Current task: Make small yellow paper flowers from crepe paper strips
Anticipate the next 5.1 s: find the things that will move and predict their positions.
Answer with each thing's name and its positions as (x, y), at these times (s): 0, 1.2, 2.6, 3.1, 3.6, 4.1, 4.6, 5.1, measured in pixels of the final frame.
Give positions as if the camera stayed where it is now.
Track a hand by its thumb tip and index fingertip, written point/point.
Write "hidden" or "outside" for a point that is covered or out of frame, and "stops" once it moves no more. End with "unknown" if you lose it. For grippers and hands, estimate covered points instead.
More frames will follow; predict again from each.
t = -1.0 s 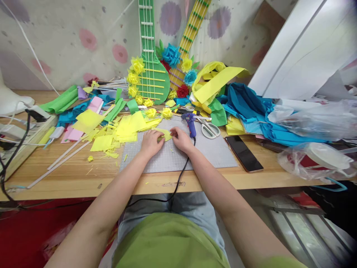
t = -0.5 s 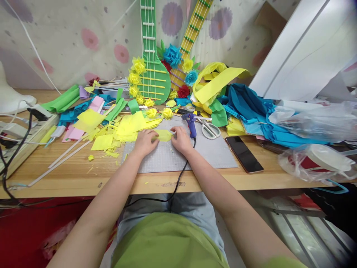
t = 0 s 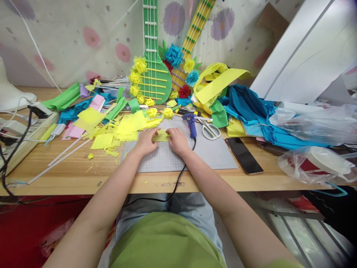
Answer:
left hand: (155, 142)/(160, 129) (157, 135)/(159, 133) (156, 139)/(160, 133) (158, 138)/(159, 131) (159, 136)/(159, 132) (160, 137)/(161, 138) (160, 138)/(161, 137) (151, 135)/(156, 132)
right hand: (171, 137)/(165, 134) (159, 140)/(161, 133) (165, 138)/(164, 138) (164, 135)/(163, 136) (164, 134)/(164, 133) (164, 134)/(165, 134) (170, 134)/(166, 133) (169, 138)/(163, 137)

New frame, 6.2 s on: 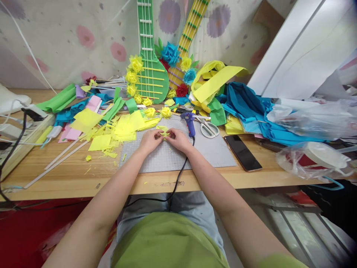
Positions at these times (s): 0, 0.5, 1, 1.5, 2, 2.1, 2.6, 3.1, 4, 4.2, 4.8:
left hand: (163, 137)/(164, 133) (163, 137)/(163, 132) (163, 138)/(163, 135) (163, 138)/(163, 138) (158, 138)/(162, 137) (155, 138)/(161, 136) (153, 138)/(159, 128) (156, 137)/(160, 133) (157, 136)/(156, 131) (157, 136)/(157, 132) (157, 136)/(159, 136)

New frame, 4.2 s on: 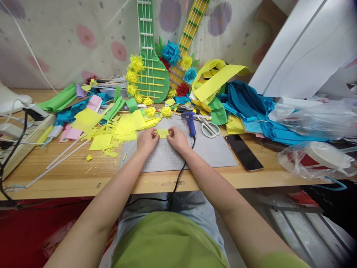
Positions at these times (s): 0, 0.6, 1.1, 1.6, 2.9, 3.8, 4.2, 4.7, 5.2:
left hand: (157, 136)/(157, 131) (158, 136)/(160, 135) (163, 136)/(162, 137) (154, 138)/(159, 135) (164, 133)/(168, 132) (156, 129)/(161, 124) (156, 136)/(160, 128) (157, 137)/(160, 137) (156, 136)/(157, 131)
right hand: (169, 136)/(168, 132) (170, 136)/(167, 133) (166, 136)/(166, 135) (170, 137)/(167, 135) (178, 133)/(176, 127) (179, 131)/(176, 126) (170, 135)/(167, 129) (170, 135)/(166, 136) (168, 135)/(167, 135)

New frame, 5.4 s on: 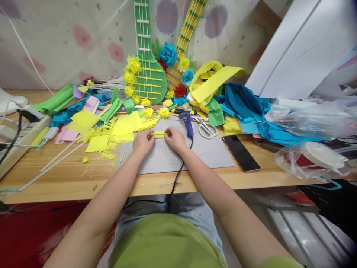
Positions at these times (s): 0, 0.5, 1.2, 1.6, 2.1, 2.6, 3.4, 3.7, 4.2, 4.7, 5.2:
yellow crepe paper piece: (159, 135) (159, 135) (160, 134) (160, 135) (160, 135) (160, 135) (161, 137) (161, 137) (165, 130) (163, 132) (163, 132)
left hand: (153, 137)/(154, 132) (153, 136)/(153, 130) (154, 136)/(156, 136) (157, 137)/(157, 136) (152, 133)/(154, 130) (158, 135)/(156, 133) (153, 138)/(158, 139) (154, 140)/(157, 140) (163, 134)/(162, 135) (166, 136)/(165, 136) (164, 136)/(165, 136)
right hand: (166, 136)/(165, 133) (166, 135)/(165, 132) (163, 135)/(165, 134) (167, 136)/(165, 133) (168, 136)/(165, 133) (165, 134)/(164, 130) (169, 137)/(165, 137) (164, 138)/(164, 134) (163, 131)/(164, 129) (165, 123)/(171, 122) (166, 124)/(171, 122)

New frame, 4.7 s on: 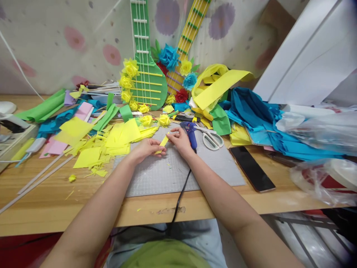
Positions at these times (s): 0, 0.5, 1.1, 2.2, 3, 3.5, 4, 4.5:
left hand: (167, 149)/(165, 148) (164, 149)/(165, 149) (165, 151)/(165, 151) (170, 148)/(166, 149) (169, 142)/(167, 146) (161, 147)/(155, 154) (150, 138)/(144, 149) (132, 131)/(142, 129)

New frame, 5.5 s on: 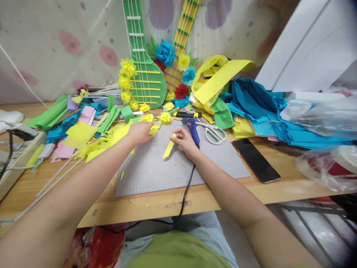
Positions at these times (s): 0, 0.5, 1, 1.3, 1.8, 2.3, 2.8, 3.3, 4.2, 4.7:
yellow crepe paper piece: (169, 147) (169, 147) (166, 142) (161, 144) (166, 141) (163, 140) (160, 142) (160, 143) (160, 143) (161, 139)
folded yellow crepe paper strip: (153, 130) (153, 129) (139, 132) (138, 129) (151, 138) (158, 136) (157, 143) (158, 144) (158, 144) (160, 140)
left hand: (151, 135)/(152, 126) (145, 134)/(151, 125) (144, 122)/(144, 120) (145, 124)/(146, 120) (153, 129)/(159, 130) (163, 139)/(163, 131) (162, 134)/(166, 133) (163, 136)/(164, 131) (162, 134)/(162, 129) (163, 133)/(165, 133)
right hand: (170, 138)/(175, 134) (170, 137)/(175, 134) (165, 129)/(170, 125) (161, 133)/(166, 129) (166, 130)/(171, 127) (165, 133)/(167, 124) (163, 134)/(169, 124) (164, 133)/(169, 125) stops

